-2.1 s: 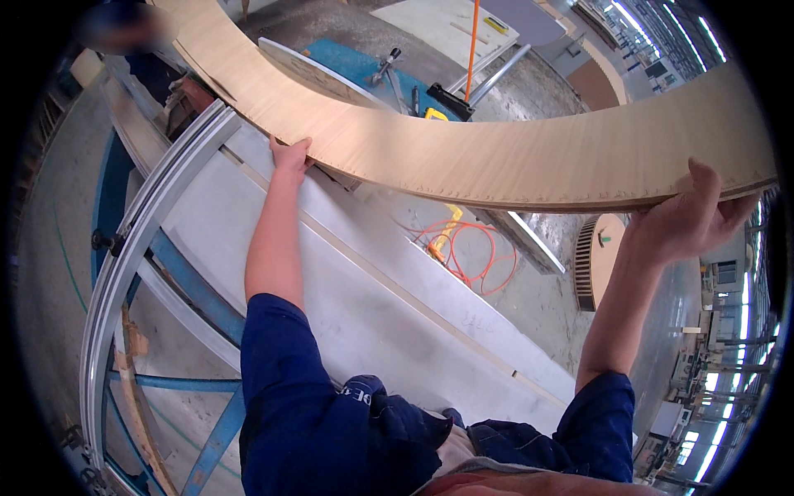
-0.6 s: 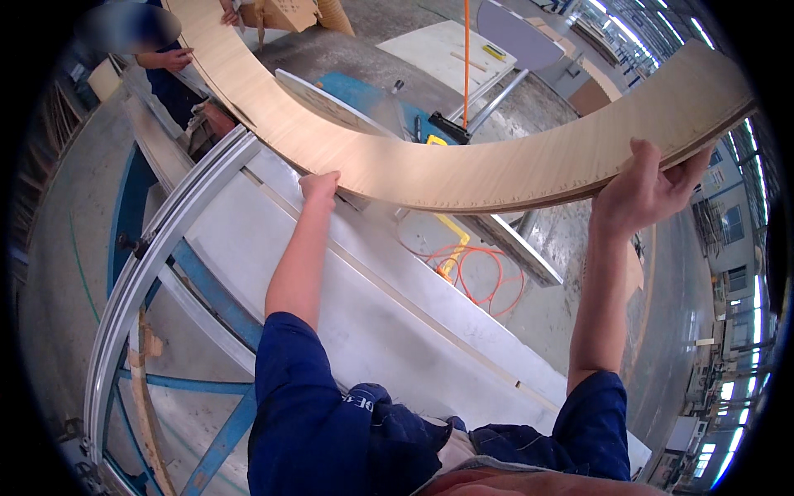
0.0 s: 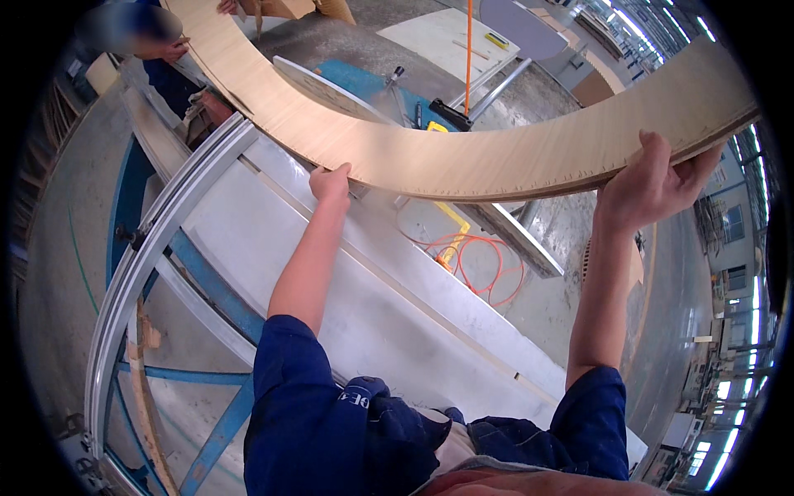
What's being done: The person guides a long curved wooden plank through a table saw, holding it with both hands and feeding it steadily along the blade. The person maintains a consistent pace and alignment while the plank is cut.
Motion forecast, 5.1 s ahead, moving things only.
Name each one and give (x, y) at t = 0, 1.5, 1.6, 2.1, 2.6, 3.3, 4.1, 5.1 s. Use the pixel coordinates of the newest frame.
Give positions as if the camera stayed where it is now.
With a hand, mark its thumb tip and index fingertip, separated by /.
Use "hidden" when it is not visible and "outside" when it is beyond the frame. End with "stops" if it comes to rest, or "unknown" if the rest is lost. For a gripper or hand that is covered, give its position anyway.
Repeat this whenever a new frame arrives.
long curved wooden plank: (382, 157) (379, 153) (376, 153) (369, 151) (366, 150) (360, 148) (358, 146) (377, 151)
left hand: (352, 166)/(339, 163) (347, 159)/(309, 154) (346, 159)/(307, 154) (338, 155)/(302, 148) (333, 153)/(297, 146) (324, 148)/(294, 141) (322, 146)/(290, 139) (354, 161)/(324, 148)
right hand: (660, 131)/(708, 116) (609, 149)/(675, 145) (602, 149)/(672, 147) (580, 156)/(652, 153) (567, 156)/(640, 154) (544, 164)/(624, 166) (530, 168)/(606, 168) (519, 165)/(591, 160)

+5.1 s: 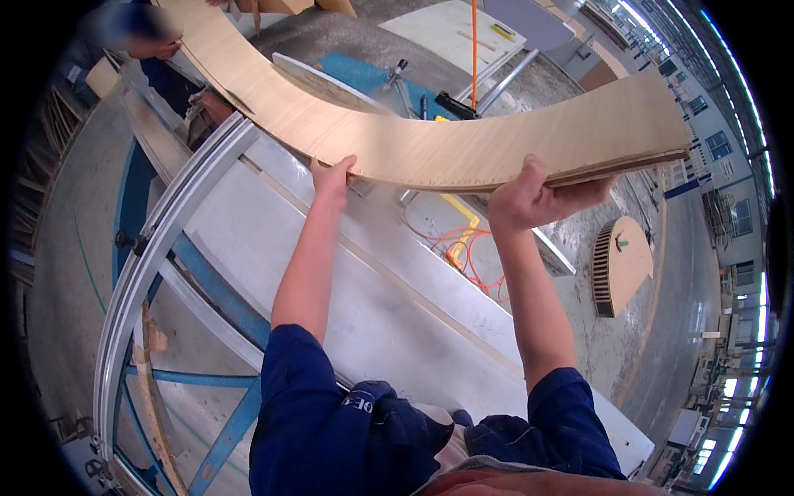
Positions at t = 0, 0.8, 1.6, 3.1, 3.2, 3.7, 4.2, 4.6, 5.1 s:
long curved wooden plank: (378, 149) (383, 150) (364, 147) (356, 145) stops
left hand: (356, 158)/(325, 146) (370, 166)/(341, 157) (359, 162)/(321, 156) (349, 158)/(313, 146) (347, 159)/(310, 150) stops
right hand: (530, 163)/(607, 158) (525, 164)/(604, 162) (495, 172)/(564, 171) (469, 181)/(531, 181) (468, 180)/(530, 181) (456, 197)/(523, 183) (584, 166)/(561, 123) (573, 177)/(541, 156) (562, 182)/(538, 156)

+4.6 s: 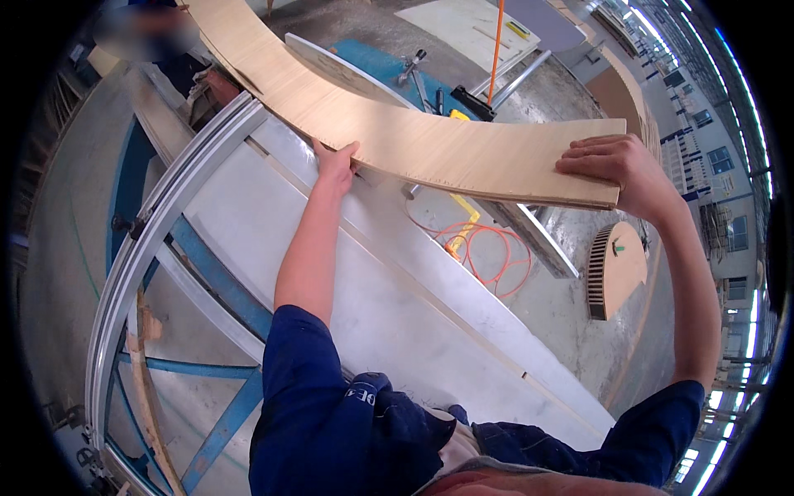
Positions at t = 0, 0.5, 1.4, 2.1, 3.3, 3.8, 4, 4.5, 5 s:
long curved wooden plank: (368, 134) (366, 133) (363, 129) (352, 126) (383, 135) (375, 133) (375, 131) (371, 129) (368, 128)
left hand: (358, 144)/(317, 134) (354, 143)/(313, 134) (352, 145)/(314, 134) (339, 144)/(308, 139) (381, 149)/(353, 138) (372, 151)/(346, 139) (372, 149)/(345, 139) (370, 146)/(339, 137) (364, 146)/(336, 136)
right hand: (591, 184)/(563, 160) (580, 187)/(559, 160) (577, 182)/(550, 163) (570, 183)/(547, 162) (573, 178)/(550, 161) (571, 177)/(545, 158) (567, 177)/(543, 157) (564, 172)/(536, 151) (561, 169)/(534, 149)

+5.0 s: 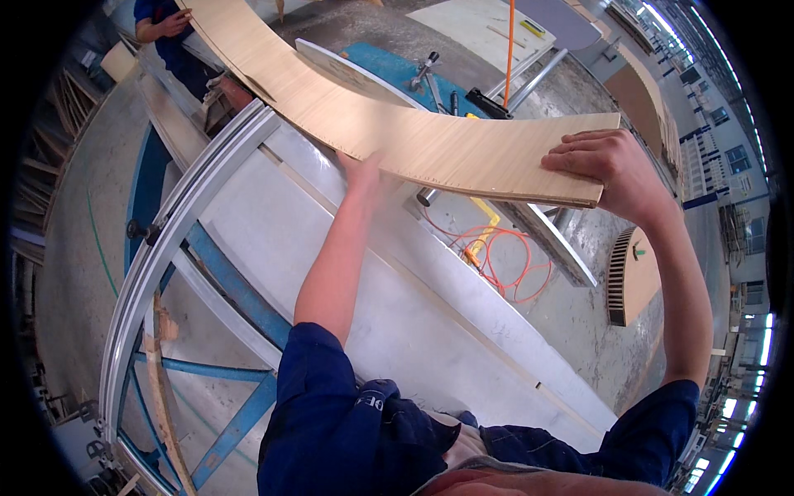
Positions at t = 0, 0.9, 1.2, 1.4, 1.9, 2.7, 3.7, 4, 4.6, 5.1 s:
long curved wooden plank: (380, 136) (357, 130) (358, 129) (361, 129) (375, 133) (370, 132) (366, 127) (365, 126) (359, 125) (354, 124)
left hand: (379, 153)/(350, 143) (386, 157)/(352, 148) (386, 150)/(354, 143) (390, 149)/(357, 141) (386, 154)/(353, 144) (386, 156)/(348, 149) (380, 151)/(348, 142) (378, 149)/(347, 141) (369, 149)/(338, 141) (365, 147)/(334, 139)
right hand: (578, 179)/(548, 159) (573, 184)/(547, 166) (568, 174)/(542, 160) (573, 176)/(549, 161) (574, 188)/(549, 164) (575, 187)/(552, 162) (569, 181)/(546, 156) (566, 180)/(545, 153) (551, 176)/(532, 152) (546, 179)/(522, 153)

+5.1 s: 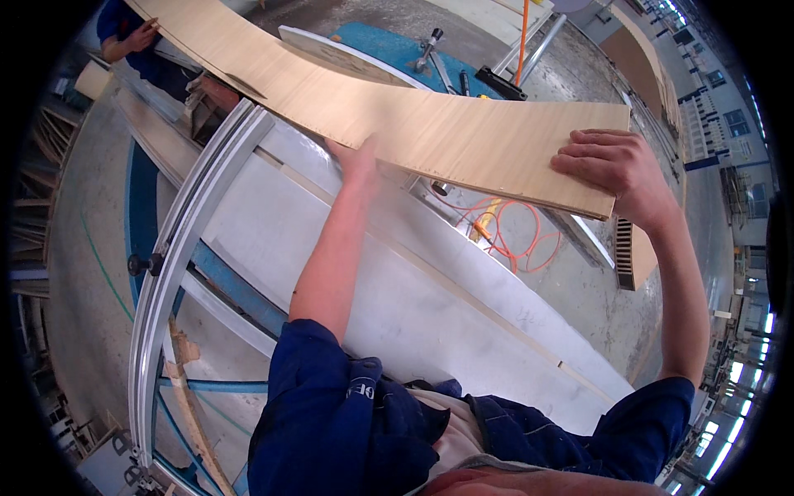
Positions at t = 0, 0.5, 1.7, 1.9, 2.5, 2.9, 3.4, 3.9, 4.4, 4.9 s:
long curved wooden plank: (363, 119) (358, 119) (360, 117) (358, 119) (353, 115) (357, 118) (359, 115) (354, 119) (353, 105) (342, 110)
left hand: (372, 137)/(337, 131) (367, 139)/(332, 130) (373, 134)/(336, 129) (375, 134)/(337, 129) (372, 136)/(329, 132) (341, 135)/(345, 133) (340, 138)/(325, 134) (338, 137)/(322, 132) (336, 134)/(317, 127) (348, 134)/(323, 129)
right hand: (582, 183)/(559, 156) (578, 181)/(557, 158) (576, 178)/(549, 158) (577, 179)/(551, 159) (571, 173)/(550, 156) (577, 180)/(553, 159) (577, 179)/(553, 157) (575, 183)/(552, 161) (562, 165)/(538, 153) (569, 177)/(551, 158)

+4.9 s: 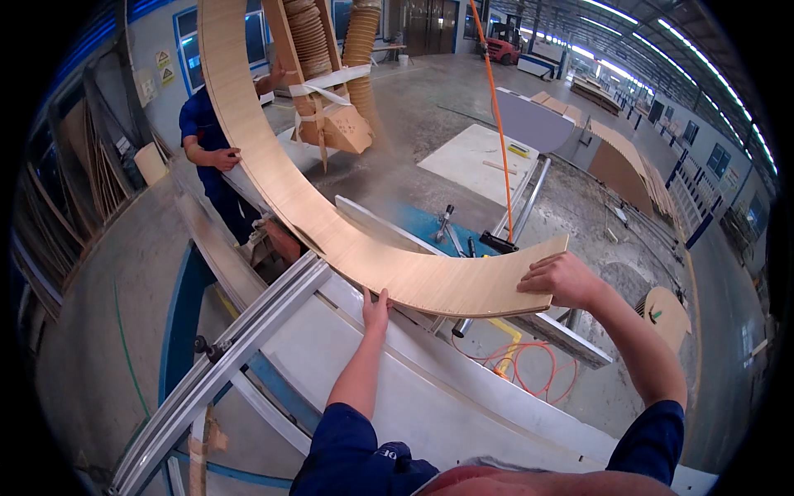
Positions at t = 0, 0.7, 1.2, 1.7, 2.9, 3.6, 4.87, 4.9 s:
right hand: (540, 297)/(525, 287) (539, 297)/(524, 288) (538, 294)/(523, 287) (539, 299)/(525, 288) (536, 303)/(524, 291) (534, 307)/(521, 297) (532, 316)/(518, 306) (531, 317)/(518, 306)

